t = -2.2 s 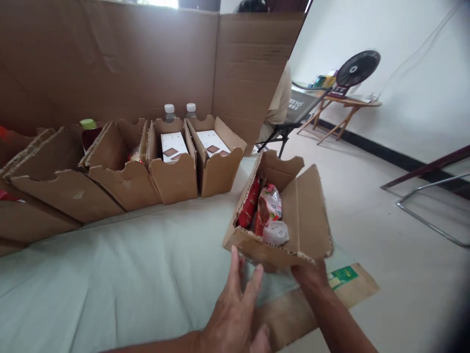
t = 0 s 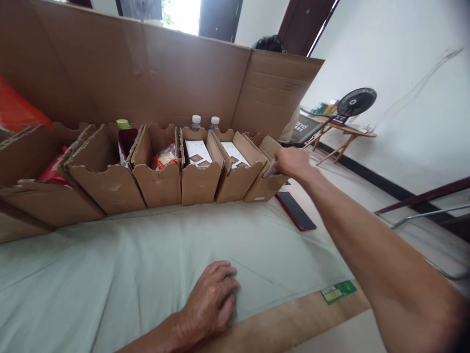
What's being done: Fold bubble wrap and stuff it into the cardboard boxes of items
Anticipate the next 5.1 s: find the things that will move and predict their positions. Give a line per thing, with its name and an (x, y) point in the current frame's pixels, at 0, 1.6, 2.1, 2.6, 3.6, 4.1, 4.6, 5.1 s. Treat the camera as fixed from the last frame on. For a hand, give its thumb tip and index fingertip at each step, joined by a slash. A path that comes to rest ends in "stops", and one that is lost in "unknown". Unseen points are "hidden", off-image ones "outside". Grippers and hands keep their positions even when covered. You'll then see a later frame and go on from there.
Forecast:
bunch of bubble wrap pieces: hidden (192, 235) (178, 242) (182, 235) (188, 249) (188, 251) (182, 243) (180, 247)
folded bubble wrap piece: hidden hidden hidden hidden hidden hidden (194, 162) (204, 141)
left hand: (225, 296)/(239, 287) (168, 259)/(171, 244) (143, 240)/(147, 236) (153, 250)/(160, 243) (150, 260)/(146, 267) (153, 255)/(150, 264) (136, 251)/(136, 255) (138, 253)/(148, 241)

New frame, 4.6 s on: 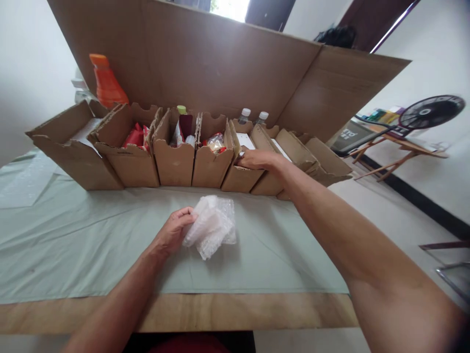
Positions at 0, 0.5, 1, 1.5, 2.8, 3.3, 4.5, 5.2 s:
bunch of bubble wrap pieces: (211, 226) (207, 230) (209, 236) (212, 231) (171, 230) (166, 249) (171, 230) (190, 234)
flat bubble wrap sheet: (87, 131) (87, 131) (87, 131) (87, 131) (87, 131) (87, 131) (87, 131) (76, 129)
folded bubble wrap piece: (243, 153) (282, 134) hidden hidden hidden hidden hidden hidden
rolled bubble wrap piece: (190, 141) (190, 141) (190, 141) (190, 141) hidden (164, 196) hidden hidden
left hand: (200, 217)/(194, 221) (203, 218)/(203, 213) (202, 229)/(206, 227) (206, 232)/(203, 221) (164, 230)/(165, 208) (153, 248)/(165, 220) (157, 243)/(165, 212) (180, 259)/(184, 224)
right hand: (237, 163)/(239, 162) (315, 108)/(300, 122) (218, 156)/(212, 160) (213, 154)/(209, 155) unknown

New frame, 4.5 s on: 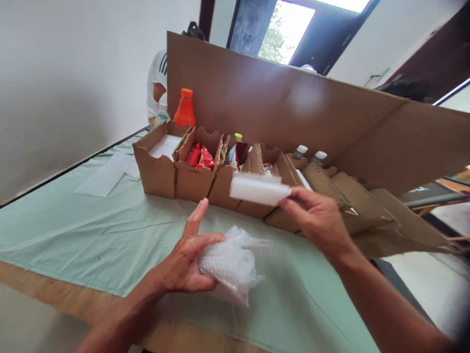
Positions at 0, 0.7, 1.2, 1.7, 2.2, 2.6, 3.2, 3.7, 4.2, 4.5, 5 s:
bunch of bubble wrap pieces: (231, 265) (239, 271) (233, 276) (182, 268) (120, 222) (83, 195) (73, 191) (69, 195) stops
flat bubble wrap sheet: (166, 146) (161, 147) (178, 118) (302, 233) (266, 255) (127, 167) (119, 183) stops
long bubble wrap strip: (258, 189) hidden hidden hidden hidden (88, 213) (82, 225) stops
left hand: (213, 274)/(227, 244) (229, 298)/(232, 256) (225, 290)/(231, 253) (168, 269)/(174, 236) unknown
right hand: (277, 198)/(272, 199) (163, 152)/(163, 154) (184, 119)/(181, 119) (313, 237)/(314, 237) (267, 263)/(265, 255) (127, 182)/(123, 183) (136, 213)/(132, 195) (129, 229)/(124, 206) (175, 277)/(166, 256) (188, 328)/(180, 308) (413, 303)/(397, 280)

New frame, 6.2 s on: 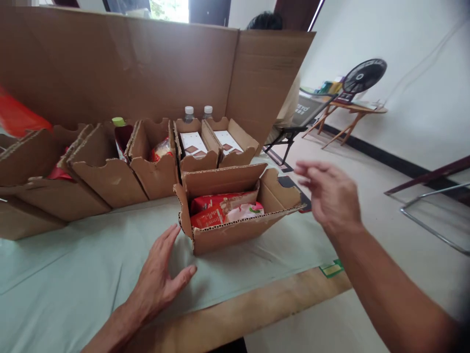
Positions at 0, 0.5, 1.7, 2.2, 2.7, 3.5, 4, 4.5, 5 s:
cardboard box of red and pink snack packets: (234, 209) (230, 192) (220, 181) stops
long bubble wrap strip: outside outside outside outside (45, 286) (164, 280) (193, 274) (180, 274) (200, 268)
left hand: (190, 262)/(183, 228) (196, 228)/(194, 226) (191, 301)/(178, 251) outside outside (90, 258)/(137, 250) (130, 295)/(131, 303) (125, 275)/(127, 252) (170, 302)/(169, 266)
right hand: (298, 171)/(292, 168) (263, 193)/(253, 191) unknown

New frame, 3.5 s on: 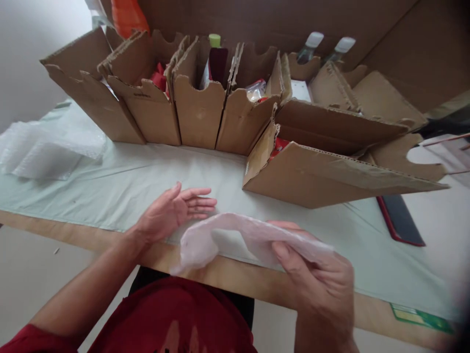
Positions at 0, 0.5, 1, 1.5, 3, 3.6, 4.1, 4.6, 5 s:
long bubble wrap strip: (246, 235) (274, 245) (246, 234) (253, 236) (195, 208) (191, 200) (196, 200) (195, 197) (195, 209)
left hand: (186, 183)/(214, 194) (203, 228)/(201, 234) (199, 210)/(201, 191) (219, 247)/(225, 219) (175, 232)/(182, 218) (165, 234)/(168, 204) (176, 213)/(179, 193) (177, 211)/(180, 193) (173, 230)/(184, 217)
right hand: (268, 237)/(262, 233) (337, 241)/(330, 238) (299, 235)/(301, 220) (286, 249)/(291, 225) (220, 258)/(209, 230) (197, 225)/(190, 223) (205, 211)/(207, 200) (201, 231)/(189, 223) (201, 225)/(191, 228)

